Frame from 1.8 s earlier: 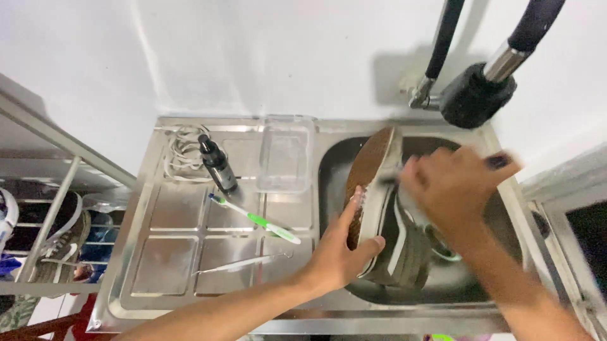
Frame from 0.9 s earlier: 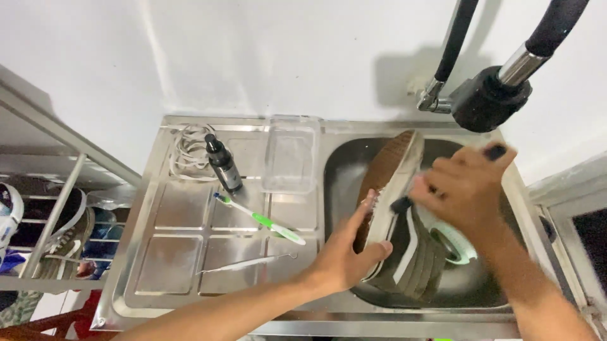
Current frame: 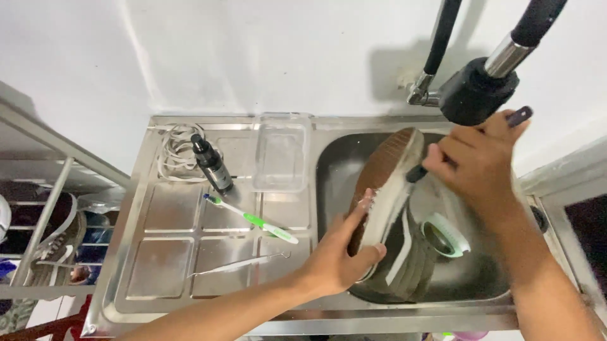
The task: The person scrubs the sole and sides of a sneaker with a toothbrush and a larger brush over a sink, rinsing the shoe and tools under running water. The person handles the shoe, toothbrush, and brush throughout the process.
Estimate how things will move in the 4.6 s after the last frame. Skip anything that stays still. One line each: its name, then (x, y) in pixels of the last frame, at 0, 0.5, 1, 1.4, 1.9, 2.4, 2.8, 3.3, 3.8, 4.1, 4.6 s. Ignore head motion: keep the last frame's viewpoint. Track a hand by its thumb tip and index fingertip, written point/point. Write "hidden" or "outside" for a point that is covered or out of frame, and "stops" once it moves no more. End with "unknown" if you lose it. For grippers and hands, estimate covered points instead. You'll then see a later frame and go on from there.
olive high-top sneaker with brown sole: (393, 216) (393, 221) (392, 216) (389, 216) (383, 213) (388, 217) (381, 215) (380, 214) (384, 217) (379, 212) (390, 221)
black toothbrush: (467, 146) (449, 164) (437, 178) (432, 182) (412, 213) (434, 175) (430, 186) (414, 213) (429, 180) (409, 203) (439, 167)
left hand: (382, 246)/(370, 190) (376, 240)/(367, 190) (368, 232)/(366, 191) (367, 232)/(366, 191) (365, 230)/(365, 195) (366, 230)/(365, 192) (364, 227)/(362, 190) (366, 228)/(362, 192) (366, 233)/(365, 191) (364, 227)/(364, 194) (367, 233)/(365, 192)
right hand: (440, 142)/(445, 156) (407, 175)/(420, 182) (390, 192)/(418, 186) (400, 183)/(413, 199) (372, 221)/(395, 236) (401, 181)/(410, 193) (388, 199)/(399, 206) (374, 222)/(390, 236) (389, 193)/(403, 198) (374, 221)/(392, 229) (404, 177)/(410, 177)

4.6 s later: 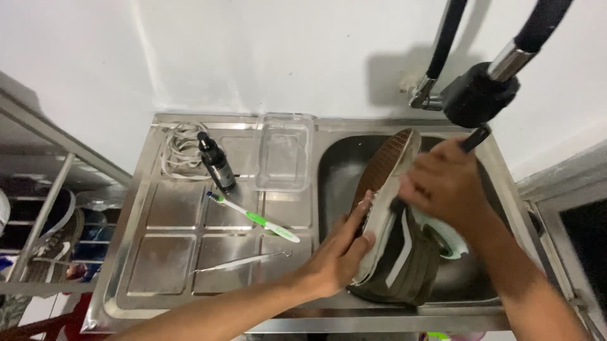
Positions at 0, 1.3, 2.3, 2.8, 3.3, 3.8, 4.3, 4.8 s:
olive high-top sneaker with brown sole: (392, 221) (398, 223) (396, 224) (404, 225) (423, 209) (410, 200) (396, 193) (399, 195)
black toothbrush: (440, 170) (448, 163) (486, 117) (479, 132) (460, 152) (449, 163) (450, 167) (454, 165)
left hand: (369, 232)/(368, 192) (372, 232)/(373, 191) (366, 224)/(355, 192) (384, 241)/(361, 196) (402, 232)/(370, 192) (411, 203)/(363, 187) (390, 196)/(351, 184) (395, 202)/(357, 184)
right hand: (406, 179)/(412, 179) (407, 171)/(416, 174) (490, 87)/(481, 96) (507, 98)/(475, 118) (448, 131)/(436, 132) (423, 145)/(425, 142) (410, 175)/(412, 168) (409, 165)/(419, 170)

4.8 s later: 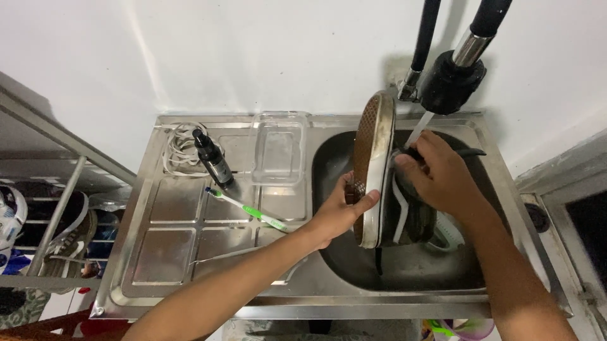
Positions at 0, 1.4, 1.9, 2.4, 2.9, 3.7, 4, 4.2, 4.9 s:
olive high-top sneaker with brown sole: (389, 185) (386, 207) (392, 213) (381, 216) (374, 222) (378, 203) (370, 196) (365, 192) (370, 199)
black toothbrush: (442, 153) (439, 143) (442, 130) (312, 138) (314, 143) (425, 149) (425, 138) (405, 167) (410, 158)
left hand: (382, 190)/(350, 176) (365, 205)/(369, 196) (363, 217)/(354, 192) (364, 216)/(364, 210) (358, 236)/(345, 183) (374, 233)/(356, 176) (369, 226)/(346, 169) (366, 223)/(338, 164) (370, 225)/(348, 167)
right hand: (398, 155)/(410, 160) (422, 150)/(415, 138) (428, 136)/(436, 125) (312, 133)/(322, 142) (316, 136)/(321, 147) (395, 145)/(415, 149) (403, 131)/(414, 144) (378, 160)/(389, 172) (380, 160)/(398, 168)

